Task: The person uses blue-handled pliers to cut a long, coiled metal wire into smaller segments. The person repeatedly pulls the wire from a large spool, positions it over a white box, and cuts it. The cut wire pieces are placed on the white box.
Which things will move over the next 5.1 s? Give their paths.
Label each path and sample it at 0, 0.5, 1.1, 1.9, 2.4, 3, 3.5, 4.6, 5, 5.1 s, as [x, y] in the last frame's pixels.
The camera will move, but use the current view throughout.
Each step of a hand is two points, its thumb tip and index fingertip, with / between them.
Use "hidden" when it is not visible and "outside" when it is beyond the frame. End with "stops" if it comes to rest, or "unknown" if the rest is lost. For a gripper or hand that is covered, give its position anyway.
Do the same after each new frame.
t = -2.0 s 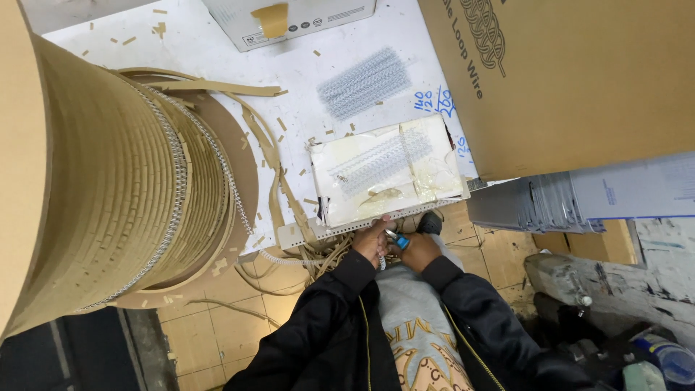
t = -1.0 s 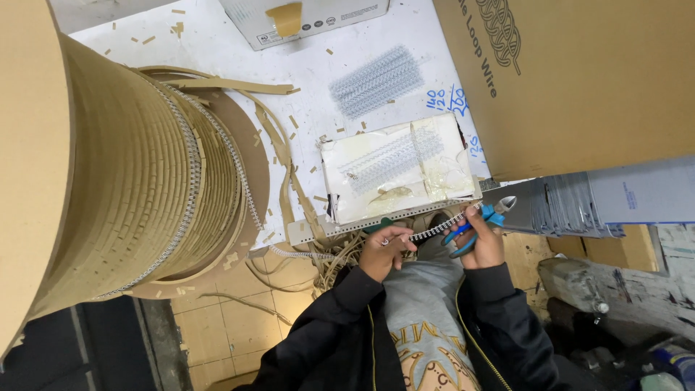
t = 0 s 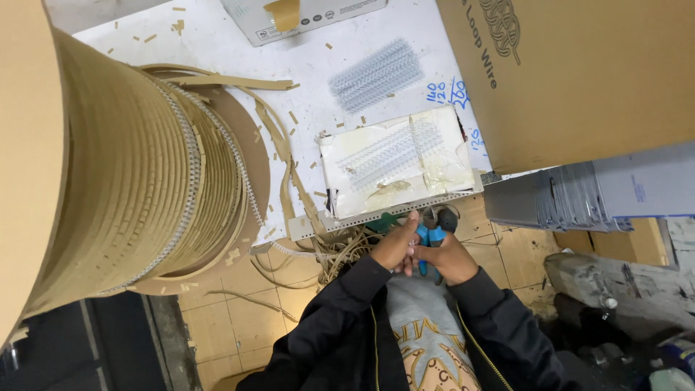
blue-handled cutting pliers: [430, 234] [483, 208] [489, 207] [435, 226] [407, 226] [475, 207] [487, 213] [425, 236] [440, 237] [451, 236]
long strand of double-loop wire: [412, 249] [409, 226] [395, 218] [387, 224] [387, 235] [392, 251] [316, 258] [405, 230] [419, 241] [411, 256]
left hand: [416, 214]/[422, 249] [399, 242]/[393, 240] [375, 229]/[378, 239] [386, 219]/[395, 222] [390, 219]/[400, 221] [401, 218]/[401, 221] [404, 226]/[409, 218] [404, 214]/[403, 209] [418, 241]/[413, 244] [403, 264]/[395, 263]
right hand: [406, 246]/[410, 244] [460, 194]/[467, 197] [468, 193]/[475, 195] [422, 227]/[424, 229] [405, 233]/[406, 228] [458, 196]/[454, 208] [468, 198]/[468, 203] [409, 246]/[410, 242] [422, 247]/[424, 243] [427, 244]/[429, 241]

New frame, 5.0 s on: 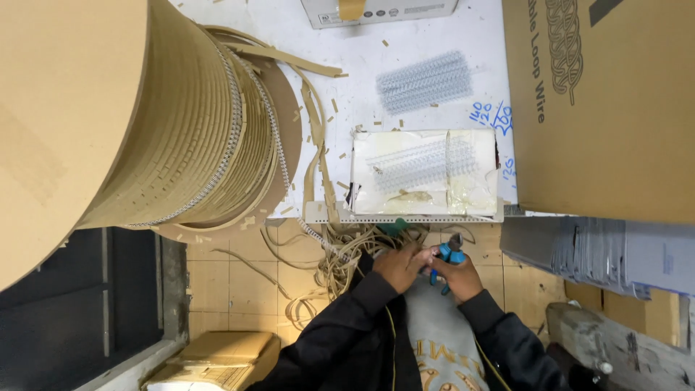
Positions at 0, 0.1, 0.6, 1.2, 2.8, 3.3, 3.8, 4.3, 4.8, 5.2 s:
blue-handled cutting pliers: [450, 255] [461, 257] [416, 265] [376, 250] [489, 305] [483, 275] [471, 309] [485, 284] [501, 236] [491, 233]
long strand of double-loop wire: [428, 254] [416, 265] [371, 276] [340, 265] hidden hidden outside [450, 272] [431, 242] [414, 221]
left hand: [426, 253]/[421, 255] [407, 271]/[399, 268] [350, 284]/[343, 265] [328, 271]/[321, 240] unknown
right hand: [429, 260]/[432, 257] [435, 258]/[438, 256] [394, 272]/[395, 267] [357, 260]/[355, 257] [463, 303]/[449, 294] [460, 278]/[445, 275] [447, 312]/[433, 307] [467, 275]/[459, 266] [480, 223]/[487, 229] [475, 216]/[480, 222]

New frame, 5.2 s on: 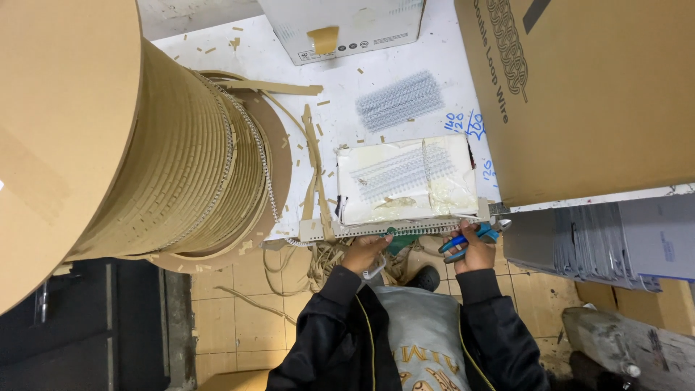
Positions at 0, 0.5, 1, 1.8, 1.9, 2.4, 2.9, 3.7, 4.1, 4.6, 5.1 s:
blue-handled cutting pliers: [479, 235] [483, 236] [484, 240] [416, 250] [412, 247] [417, 249] [489, 234] [478, 202] [433, 258] [486, 232] [486, 232]
long strand of double-loop wire: [404, 231] [401, 229] [403, 227] [390, 262] [391, 263] [397, 264] [403, 267] [379, 252] [419, 250] [414, 237] [405, 230]
short double-loop wire segment: hidden hidden hidden hidden hidden hidden [438, 225] [403, 188] hidden hidden hidden
left hand: [391, 236]/[381, 253] [389, 232]/[388, 247] [391, 231]/[389, 244] [393, 236]/[396, 235] [394, 237]/[397, 235] [404, 230]/[406, 234] [405, 234]/[409, 230] [373, 209]/[368, 191] [424, 231]/[435, 249] [402, 254]/[396, 260] [391, 232]/[390, 249]
right hand: [461, 220]/[467, 225] [469, 219]/[468, 225] [471, 221]/[470, 228] [417, 261]/[420, 245] [415, 258]/[418, 240] [405, 254]/[414, 255] [477, 219]/[476, 228] [463, 195]/[453, 187] [414, 269]/[419, 271] [466, 221]/[470, 225] [466, 222]/[471, 225]

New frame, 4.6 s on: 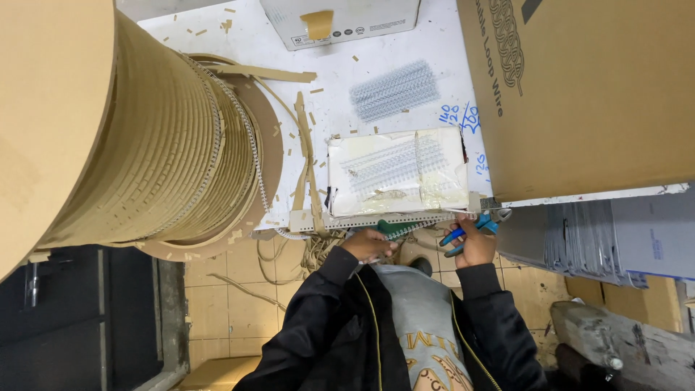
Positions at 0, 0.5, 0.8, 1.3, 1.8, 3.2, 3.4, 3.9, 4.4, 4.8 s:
blue-handled cutting pliers: [478, 226] [478, 227] [473, 229] [462, 239] [400, 236] [488, 230] [474, 213] [465, 201] stops
long strand of double-loop wire: [405, 230] [397, 223] [395, 224] [390, 222] [379, 261] [375, 264] [279, 235] [370, 253] [280, 234] [283, 236]
short double-loop wire segment: hidden hidden hidden hidden hidden [423, 225] [411, 208] [410, 195] [397, 197] [399, 204]
left hand: [393, 247]/[387, 252] [382, 225]/[381, 241] [378, 228]/[381, 242] [383, 225]/[389, 236] [384, 228]/[387, 226] [383, 228]/[388, 221] [371, 214]/[375, 204] [378, 207]/[383, 195] [354, 211]/[349, 203] [361, 211]/[357, 213]
right hand: [458, 215]/[461, 219] [458, 216]/[463, 219] [453, 217]/[460, 221] [446, 226]/[445, 235] [401, 245]/[406, 228] [467, 215]/[468, 218] [456, 204]/[460, 195] [446, 194]/[445, 190] [445, 195]/[444, 187] [444, 201]/[443, 194]

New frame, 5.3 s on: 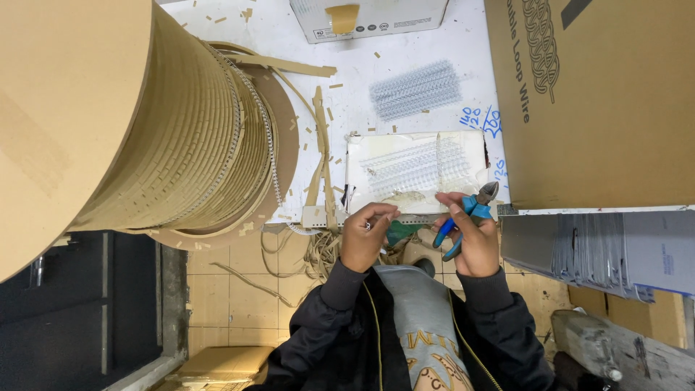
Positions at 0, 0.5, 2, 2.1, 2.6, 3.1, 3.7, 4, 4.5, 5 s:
blue-handled cutting pliers: [470, 211] [462, 200] [496, 234] [498, 234] [497, 235] [495, 235] [414, 239] [412, 237] [416, 244] [485, 234]
long strand of double-loop wire: [383, 250] [301, 231] [409, 234] [409, 232] [410, 221] [406, 223] [393, 261] [391, 260] [399, 262] [403, 262]
left hand: [386, 213]/[395, 208] [372, 206]/[382, 197] [395, 241]/[387, 250] [393, 240]/[383, 249] [392, 225]/[391, 242] [397, 222]/[396, 239] [397, 227]/[403, 230] [399, 228]/[405, 232] [407, 221]/[400, 231] [405, 225]/[407, 224]
right hand: [452, 206]/[450, 194] [444, 196]/[441, 184] [475, 217]/[483, 221] [477, 218]/[485, 222] [479, 218]/[485, 222] [482, 217]/[481, 228] [411, 245]/[418, 227] [409, 246]/[413, 232] [405, 248]/[415, 255] [478, 215]/[472, 224]

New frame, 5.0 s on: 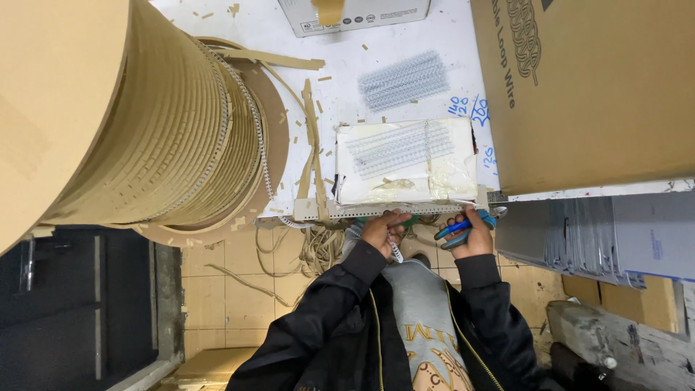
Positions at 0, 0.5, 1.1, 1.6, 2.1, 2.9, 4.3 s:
blue-handled cutting pliers: [476, 222] [479, 222] [477, 189] [438, 219] [476, 218] [472, 222] [404, 229]
long strand of double-loop wire: [395, 252] [392, 253] [375, 238] [408, 227] [415, 230] [404, 212] [386, 253]
short double-loop wire segment: [432, 211] [432, 214] [407, 182] hidden hidden hidden hidden
left hand: [397, 215]/[399, 214] [398, 218]/[400, 216] [371, 188]/[373, 178] [401, 202]/[415, 217] [407, 245]/[400, 253] [390, 217]/[391, 229] [395, 214]/[397, 223]
right hand: [468, 203]/[463, 212] [463, 209]/[464, 216] [459, 181]/[453, 175] [410, 232]/[411, 221] [457, 205]/[461, 210] [462, 206]/[463, 210] [397, 236]/[401, 241]

